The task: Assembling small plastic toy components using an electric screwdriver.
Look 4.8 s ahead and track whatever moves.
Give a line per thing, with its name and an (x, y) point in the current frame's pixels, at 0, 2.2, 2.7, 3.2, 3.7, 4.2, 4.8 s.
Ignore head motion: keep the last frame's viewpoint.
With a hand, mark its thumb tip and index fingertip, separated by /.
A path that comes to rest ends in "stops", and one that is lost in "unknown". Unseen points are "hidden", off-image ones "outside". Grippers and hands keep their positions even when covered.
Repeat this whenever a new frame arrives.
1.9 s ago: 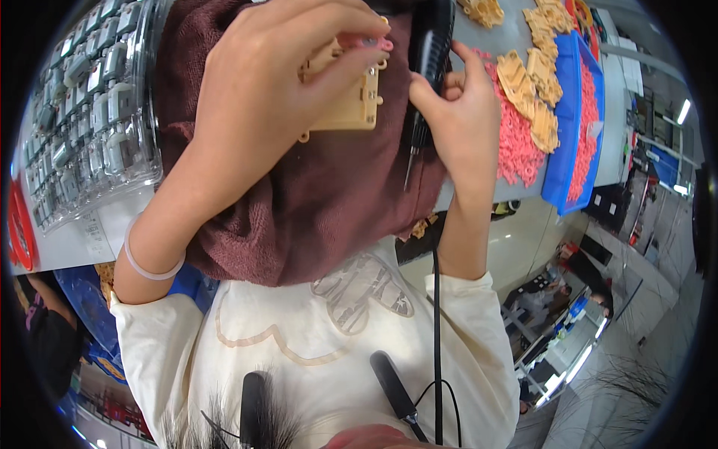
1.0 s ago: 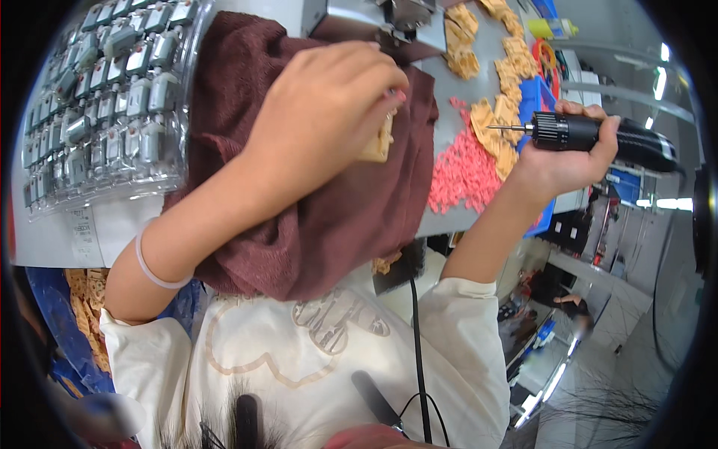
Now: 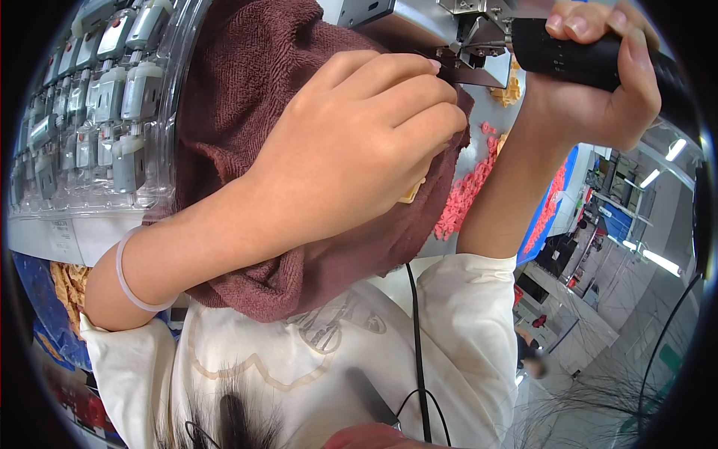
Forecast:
black electric screwdriver: (617, 67) (599, 203) (602, 209) (594, 207) (647, 127) (619, 86) (636, 124)
beige plastic housing with pink bracket: (413, 189) hidden hidden hidden (412, 189) (409, 203) (413, 191)

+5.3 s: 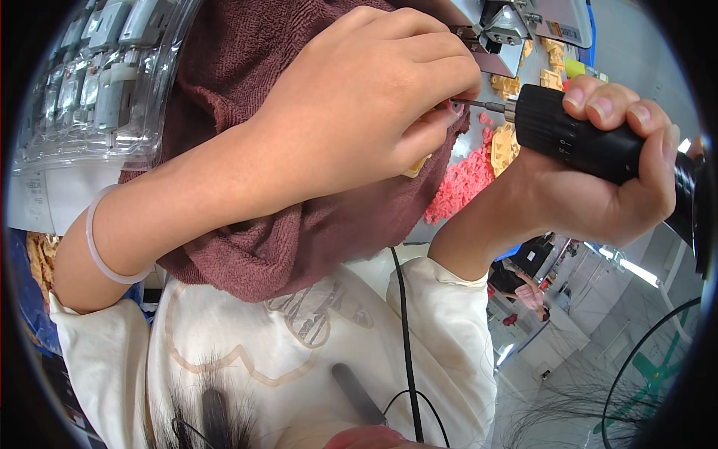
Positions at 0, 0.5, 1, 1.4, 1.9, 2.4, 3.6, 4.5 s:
black electric screwdriver: (623, 155) (600, 159) (597, 167) (581, 184) (626, 284) (584, 219) (493, 122) (493, 122)
beige plastic housing with pink bracket: (416, 166) (413, 172) (417, 167) (416, 171) (422, 100) hidden hidden hidden
beige plastic housing: hidden hidden hidden hidden hidden hidden (521, 24) (404, 145)
left hand: (444, 114)/(468, 90) (438, 117)/(466, 90) (462, 104)/(478, 75) (459, 104)/(481, 68) (406, 127)/(438, 96) unknown
right hand: (666, 162)/(638, 122) (654, 165)/(627, 113) (657, 185)/(640, 123) (650, 163)/(624, 99) (635, 271)/(678, 222) (569, 176)/(584, 151) (505, 25)/(538, 26) (460, 167)/(504, 133)

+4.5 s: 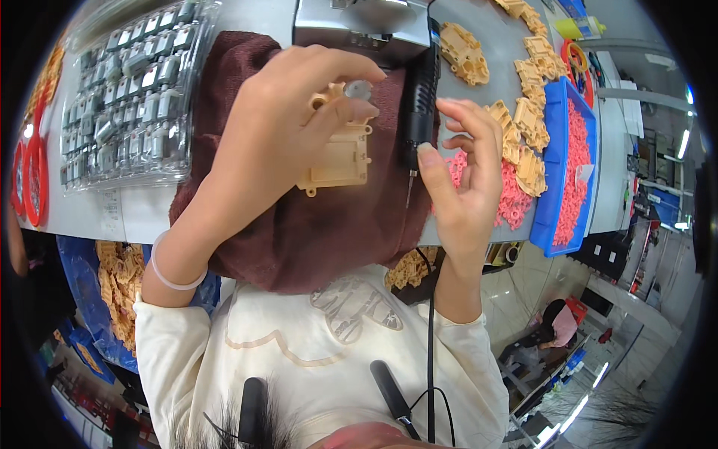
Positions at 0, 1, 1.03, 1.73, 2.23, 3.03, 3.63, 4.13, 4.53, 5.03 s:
black electric screwdriver: (423, 101) (423, 101) (423, 101) (423, 101) (423, 101) (422, 92) (577, 62) outside outside (513, 1)
beige plastic housing: (337, 144) (343, 145) (343, 146) (333, 145) (326, 151) (336, 129) (346, 140) (350, 160) (350, 165) (351, 155)
small silver motor: (358, 91) (358, 113) (359, 114) (344, 112) (344, 117) (354, 106) (364, 109) (365, 112) (367, 114) (372, 109)
small pink plastic bracket: hidden (461, 98) (460, 98) (343, 104) (337, 119) (351, 107) (362, 109) (361, 113) (364, 115) (368, 109)
left hand: (351, 108)/(361, 80) (351, 121)/(361, 105) (352, 121)/(362, 105) (340, 183)/(352, 67) (338, 185)/(350, 73) (346, 161)/(365, 75) (358, 116)/(356, 96) (357, 123)/(358, 102) (362, 124)/(360, 104) (360, 117)/(363, 97)
right hand: (418, 152)/(439, 106) (461, 102)/(467, 98) (461, 101)/(467, 97) (354, 117)/(354, 100) (352, 127)/(356, 109) (410, 112)/(438, 83) (619, 56)/outside unknown

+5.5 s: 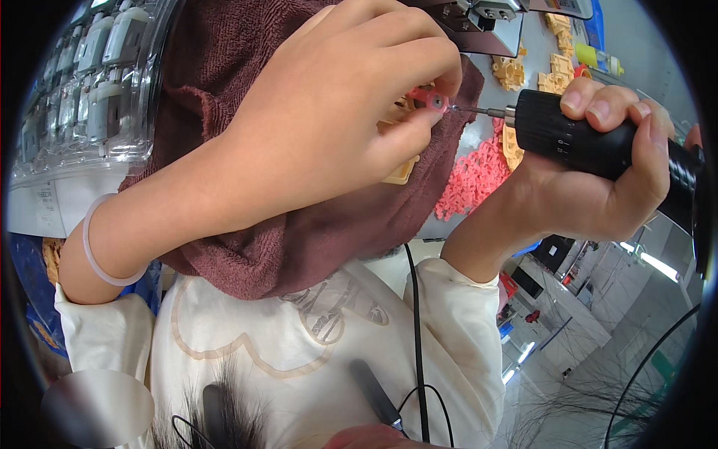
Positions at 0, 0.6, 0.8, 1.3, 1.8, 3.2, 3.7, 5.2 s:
black electric screwdriver: (617, 148) (600, 177) (594, 168) (650, 97) (653, 74) (628, 160) (617, 150) (608, 244)
beige plastic housing: (401, 159) (395, 163) (392, 161) (403, 167) (416, 182) (409, 170) (412, 173) (398, 96)
small silver motor: (435, 101) (431, 101) (428, 98) (435, 104) (449, 112) (442, 107) (447, 108) hidden
small pink plastic bracket: (431, 100) (426, 100) (424, 97) (430, 102) (446, 112) (437, 105) (442, 108) hidden
left hand: (418, 109)/(436, 90) (410, 105)/(430, 87) (409, 103)/(429, 84) (418, 111)/(430, 91) (423, 115)/(440, 91) (429, 114)/(436, 90) (431, 118)/(438, 84) (371, 168)/(423, 131)
right hand: (661, 147)/(637, 110) (647, 183)/(632, 141) (632, 155)/(623, 118) unknown

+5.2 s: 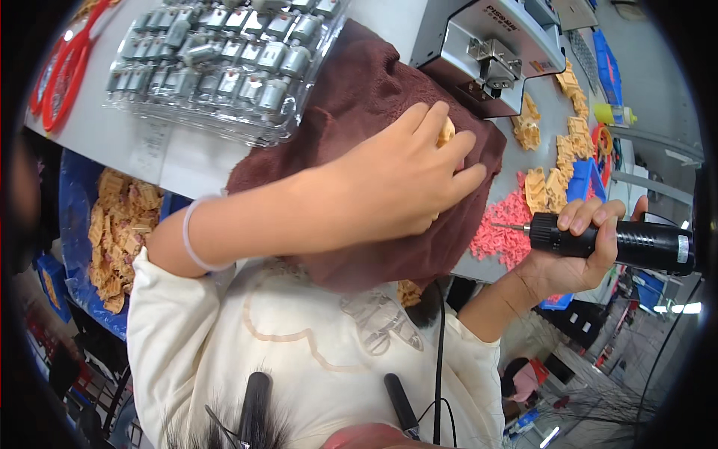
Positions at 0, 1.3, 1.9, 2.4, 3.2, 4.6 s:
black electric screwdriver: (606, 240) (501, 154) stops
beige plastic housing: (526, 126) (532, 127) (544, 87) (534, 88) (454, 157) (435, 162)
small silver motor: hidden hidden (165, 43) (230, 94) (418, 120) hidden
left hand: (426, 190)/(461, 165) (212, 69)/(235, 37) (174, 44)/(185, 23) (215, 102)/(222, 60) (434, 137)/(440, 101) (426, 200)/(478, 146)
right hand: (613, 228)/(636, 189) (519, 127)/(547, 113) (539, 121)/(550, 99) (523, 95)/(543, 74) (474, 184)/(505, 151) (512, 183)/(520, 160)

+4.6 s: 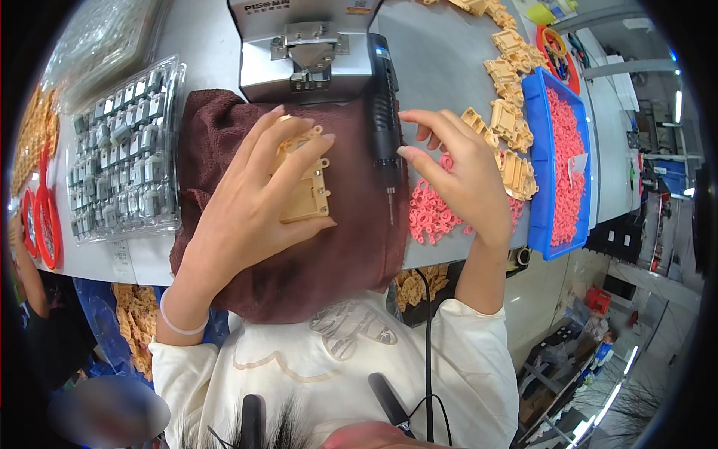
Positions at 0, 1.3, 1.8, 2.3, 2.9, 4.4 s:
small pink plastic bracket: hidden (453, 151) (455, 153) (402, 145) (322, 138) (321, 143)
left hand: (320, 216)/(328, 142) (316, 207)/(329, 140) (317, 205)/(328, 135) (330, 203)/(308, 95) (331, 204)/(314, 95) unknown
right hand: (410, 149)/(412, 117) (457, 158)/(458, 140) (462, 163)/(461, 146) (313, 142)/(299, 124) (328, 148)/(323, 127) (324, 149)/(322, 133)

